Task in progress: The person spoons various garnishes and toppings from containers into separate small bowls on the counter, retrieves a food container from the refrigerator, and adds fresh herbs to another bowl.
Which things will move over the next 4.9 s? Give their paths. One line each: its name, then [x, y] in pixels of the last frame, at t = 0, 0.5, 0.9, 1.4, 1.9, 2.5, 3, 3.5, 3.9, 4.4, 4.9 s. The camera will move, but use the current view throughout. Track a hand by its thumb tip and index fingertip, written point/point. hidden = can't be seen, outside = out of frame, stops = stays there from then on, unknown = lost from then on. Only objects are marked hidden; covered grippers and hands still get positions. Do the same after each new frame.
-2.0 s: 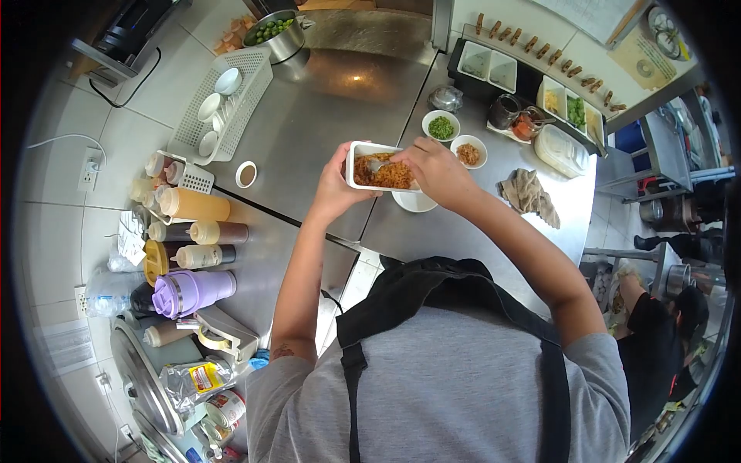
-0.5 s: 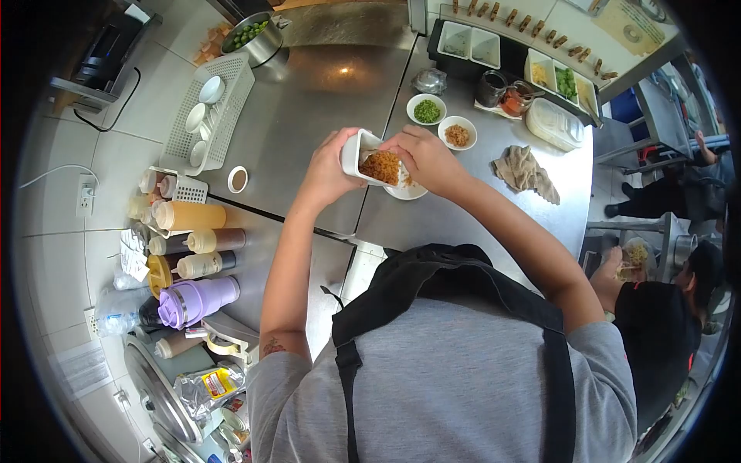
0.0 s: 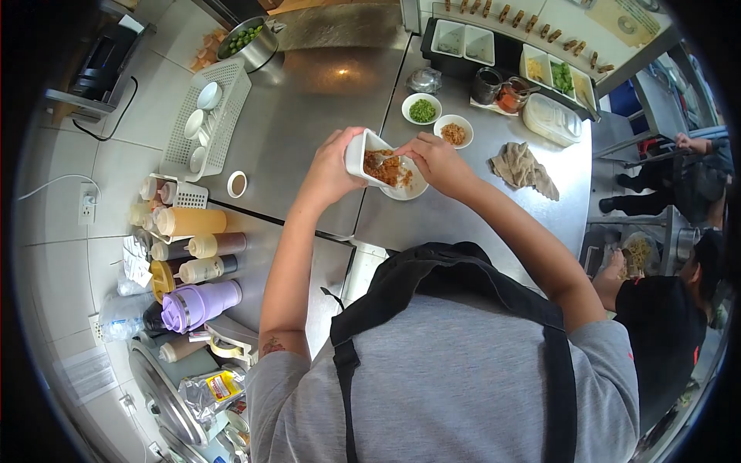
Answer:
small metal spoon: [383, 159] [380, 147] [385, 160] [389, 162] [385, 153] [394, 157] [393, 163] [392, 169] [394, 155] [398, 165] [388, 161]
left hand: [365, 182]/[367, 135] [367, 181]/[372, 134] [369, 177]/[374, 132] [370, 178]/[376, 132] [371, 175]/[379, 131] [373, 175]/[387, 132] [372, 169]/[387, 133] [364, 167]/[386, 134] [374, 167]/[390, 134] [371, 175]/[381, 132] [374, 178]/[380, 132]
right hand: [409, 156]/[402, 153] [401, 150]/[391, 147] [406, 159]/[399, 156] [415, 163]/[407, 158] [406, 154]/[397, 149] [422, 159]/[414, 155] [404, 155]/[395, 150] [416, 166]/[409, 161] [417, 161]/[405, 153] [425, 170]/[412, 165] [414, 165]/[397, 154]

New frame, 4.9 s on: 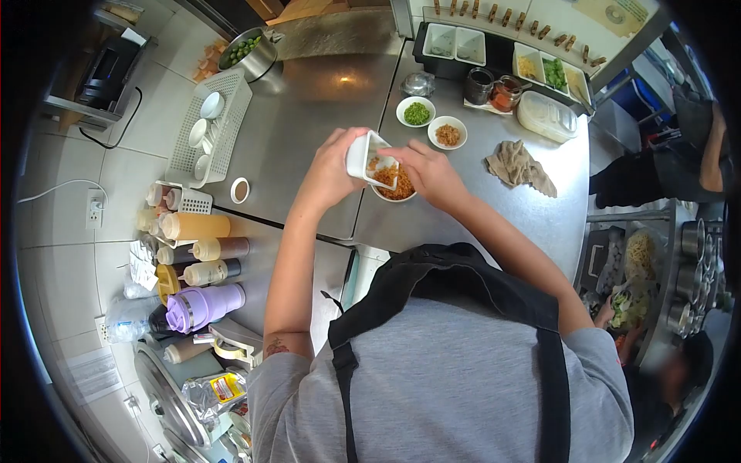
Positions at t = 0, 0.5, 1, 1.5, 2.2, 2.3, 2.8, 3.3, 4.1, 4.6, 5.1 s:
small metal spoon: [380, 162] [368, 163] [370, 165] [358, 161] [370, 157] [377, 163] [385, 150] [387, 163] [398, 162] [377, 145] [380, 161]
left hand: [366, 179]/[370, 134] [361, 185]/[361, 140] [355, 188]/[353, 139] [356, 186]/[356, 140] [363, 182]/[362, 133] [361, 182]/[361, 135] [368, 175]/[372, 134] [366, 168]/[378, 138] [365, 163]/[379, 134] [366, 164]/[374, 129] [357, 168]/[361, 131]
right hand: [405, 165]/[388, 155] [395, 164]/[375, 155] [402, 165]/[383, 156] [383, 157]/[363, 155] [403, 163]/[387, 154] [408, 165]/[392, 158] [410, 154]/[397, 148] [414, 165]/[401, 160] [425, 166]/[414, 163] [404, 151]/[390, 144] [411, 164]/[398, 157]

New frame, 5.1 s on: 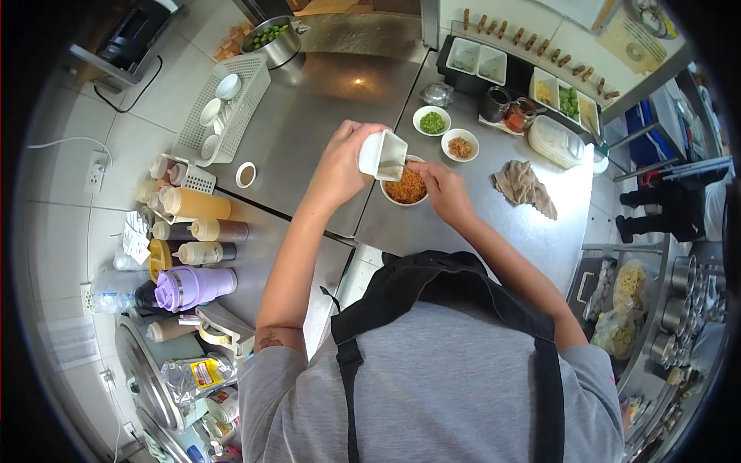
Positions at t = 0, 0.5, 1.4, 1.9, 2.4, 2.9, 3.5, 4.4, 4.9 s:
white rectangular tub for fried orange-brown topping: [382, 155] [386, 162] [337, 168] [365, 159] [374, 161] [374, 154] [378, 163] [365, 163] [359, 170]
small metal spoon: [395, 163] [397, 162] [409, 162] [376, 164] [378, 156] [377, 153] [399, 150] [420, 171] [416, 172]
left hand: [374, 166]/[385, 130] [381, 172]/[393, 138] [338, 193]/[319, 144] [358, 183]/[353, 136] [368, 185]/[364, 139] [374, 182]/[366, 132] [372, 185]/[373, 137] [357, 173]/[366, 138] [353, 179]/[358, 146]
right hand: [425, 170]/[413, 162] [427, 169]/[414, 164] [441, 169]/[429, 161] [409, 166]/[389, 159] [414, 167]/[397, 157] [408, 167]/[391, 154] [432, 168]/[418, 161] [448, 177]/[436, 171] unknown

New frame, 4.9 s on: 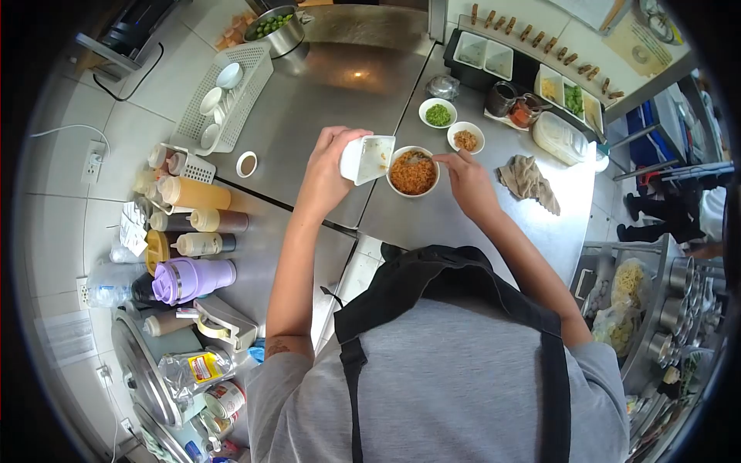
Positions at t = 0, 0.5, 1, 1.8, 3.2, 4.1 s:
white rectangular tub for fried orange-brown topping: [368, 159] [369, 148] [393, 165] [526, 72] stops
small metal spoon: [422, 163] [418, 163] [421, 165] [425, 168] [464, 148] hidden
round white bowl: [412, 171] [412, 171] [416, 171] [420, 171] [429, 160] [425, 148]
left hand: [361, 169]/[368, 135] [360, 160]/[370, 123] [383, 188]/[377, 126] [395, 174]/[392, 159] [405, 163]/[405, 148] [337, 114]/[344, 115]

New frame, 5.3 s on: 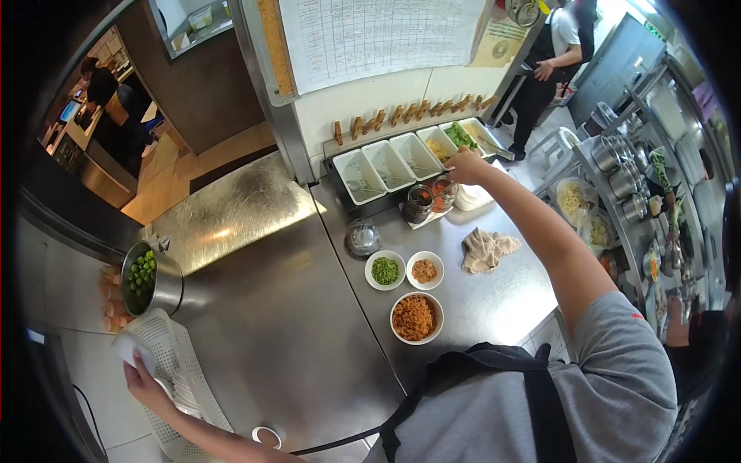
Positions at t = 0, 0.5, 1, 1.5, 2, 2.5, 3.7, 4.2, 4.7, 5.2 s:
round white bowl: [134, 353] [486, 304] [499, 300] [508, 314] stops
white rectangular tub for minced yellow topping: [438, 145] [443, 143] [500, 192] [483, 309] [471, 309] [466, 308] [466, 303] [470, 301] [475, 299] [481, 298]
small metal spoon: hidden hidden [531, 206] [523, 305] [509, 326] [487, 312] [483, 299] [497, 292] hidden hidden
left hand: [136, 354]/[136, 351] [490, 326]/[482, 317] [495, 319]/[485, 291] [503, 345]/[474, 300] [494, 341]/[462, 301] [483, 339]/[455, 301] [477, 334]/[471, 287] [478, 329]/[480, 284] [479, 317]/[490, 281] [484, 309]/[497, 284]
right hand: [450, 177]/[445, 170] [458, 159]/[456, 149] [540, 233]/[541, 223] [547, 285]/[543, 281] [535, 308]/[531, 309] [507, 298]/[496, 301] [499, 291]/[492, 294] [510, 287]/[503, 288] [500, 288]/[493, 289] [510, 287]/[505, 287]

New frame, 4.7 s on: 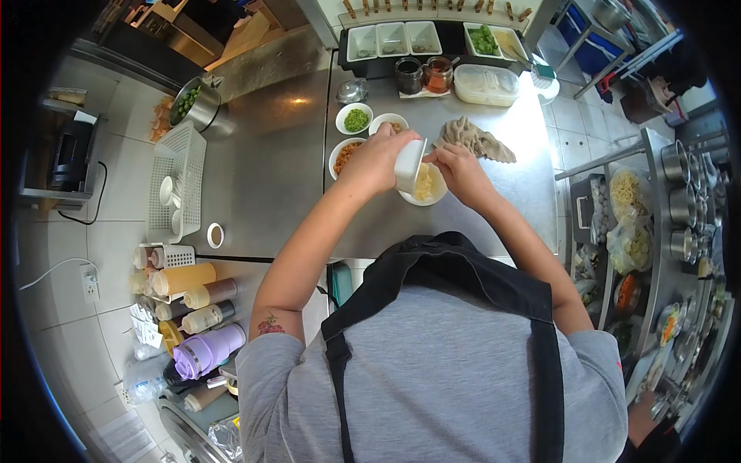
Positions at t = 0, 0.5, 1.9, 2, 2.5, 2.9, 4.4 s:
white rectangular tub for minced yellow topping: [410, 166] [418, 169] [405, 173] [404, 172] [388, 166] stops
small metal spoon: hidden hidden [416, 176] [415, 174] [398, 160] [403, 174] [387, 159]
left hand: [393, 174]/[416, 141] [402, 169]/[424, 149] [386, 172]/[414, 152] [387, 172]/[414, 151] [378, 183]/[387, 142] [377, 186]/[380, 140] [375, 187]/[371, 145]
right hand: [437, 164]/[429, 161] [447, 167]/[438, 160] [442, 185]/[426, 177] [443, 185]/[427, 176] [424, 173]/[409, 162] [432, 176]/[421, 170] [423, 169]/[408, 158]

